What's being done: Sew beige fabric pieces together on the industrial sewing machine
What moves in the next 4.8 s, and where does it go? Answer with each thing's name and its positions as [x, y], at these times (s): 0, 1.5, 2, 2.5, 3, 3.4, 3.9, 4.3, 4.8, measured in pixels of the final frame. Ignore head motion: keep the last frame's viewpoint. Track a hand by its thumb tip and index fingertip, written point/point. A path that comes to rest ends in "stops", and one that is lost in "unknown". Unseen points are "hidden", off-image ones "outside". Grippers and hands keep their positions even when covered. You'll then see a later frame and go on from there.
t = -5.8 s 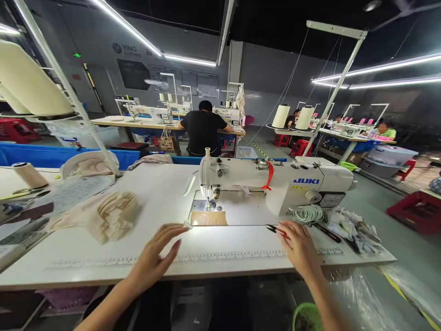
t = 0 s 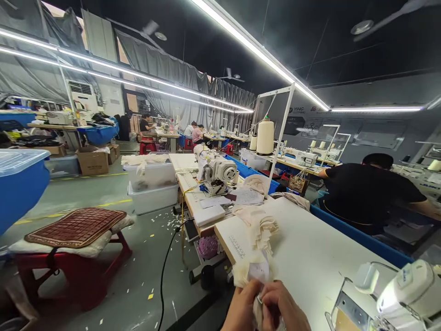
bundle of cream fabric pieces: [252, 274] outside outside outside outside outside hidden hidden hidden
white paper label with writing: [258, 272] outside outside outside outside hidden hidden hidden hidden
left hand: [262, 273]/[260, 278] outside outside outside outside outside unknown

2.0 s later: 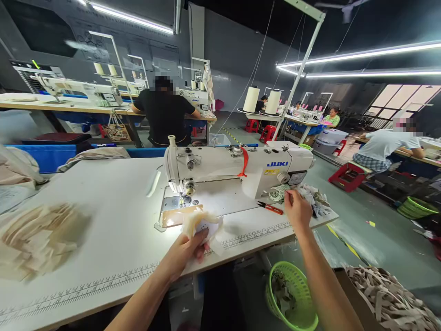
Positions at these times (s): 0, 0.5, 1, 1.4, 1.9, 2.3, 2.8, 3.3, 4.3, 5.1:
bundle of cream fabric pieces: [201, 228] [210, 229] [211, 229] [212, 228] [260, 263] [275, 278] [285, 295] [287, 299] [330, 314] [329, 323]
white paper strip: hidden hidden [220, 250] [263, 299] [304, 295] hidden hidden hidden hidden hidden
white paper label with writing: [207, 229] [216, 231] [207, 249] hidden hidden hidden [284, 279] [288, 276] [292, 291] [326, 296]
left hand: [210, 228]/[205, 245] [223, 230]/[221, 240] [215, 228]/[217, 238] [226, 236]/[221, 249] [269, 269]/[263, 299] [269, 289]/[274, 297] [268, 289]/[283, 275] [275, 294]/[285, 278] [293, 291]/[290, 291] [326, 295]/[317, 292]
right hand: [286, 192]/[283, 192] [232, 228]/[231, 232] [236, 257]/[223, 256] [281, 279]/[277, 280] [310, 277]/[308, 285] [287, 297]/[301, 264] [290, 291]/[293, 275] [298, 299]/[292, 285] [338, 321]/[340, 328] outside

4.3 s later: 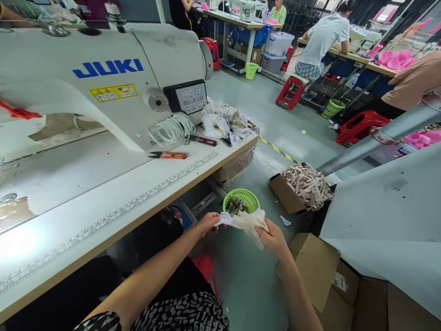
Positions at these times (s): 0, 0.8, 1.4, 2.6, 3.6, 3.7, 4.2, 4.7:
bundle of cream fabric pieces: [251, 223] [247, 232] [247, 235] outside outside outside [18, 220] [29, 219]
white paper label with writing: [225, 219] [248, 213] [245, 209] hidden hidden hidden hidden hidden
left hand: [226, 218]/[224, 219] [247, 213]/[243, 212] [243, 207]/[242, 207] outside outside outside outside outside
right hand: [255, 226]/[258, 228] [260, 238]/[261, 242] [265, 243]/[260, 242] outside outside/[19, 236] outside/[19, 234] [4, 224]/[42, 211] [18, 221]/[46, 212]

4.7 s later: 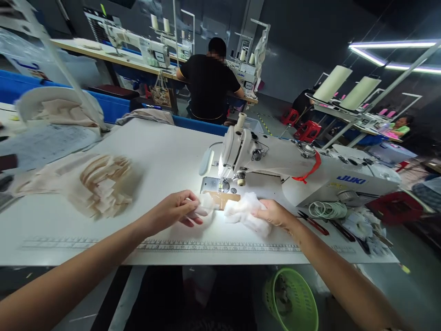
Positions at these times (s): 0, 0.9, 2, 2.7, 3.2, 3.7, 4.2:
bundle of cream fabric pieces: [246, 212] [248, 212] [244, 232] [248, 211] [260, 184] stops
single sheer cream fabric piece: [205, 206] [200, 209] hidden hidden hidden hidden [196, 218]
left hand: [203, 203]/[196, 207] [202, 205]/[195, 210] [246, 218]/[246, 219] [251, 208]/[240, 204] [249, 184]/[253, 174] [258, 202]/[257, 192] [178, 216]/[183, 215]
right hand: [249, 214]/[248, 212] [250, 212]/[248, 209] [261, 221]/[254, 208] [252, 213]/[250, 210] [263, 187]/[265, 190] [275, 188]/[276, 183] [213, 218]/[213, 218]

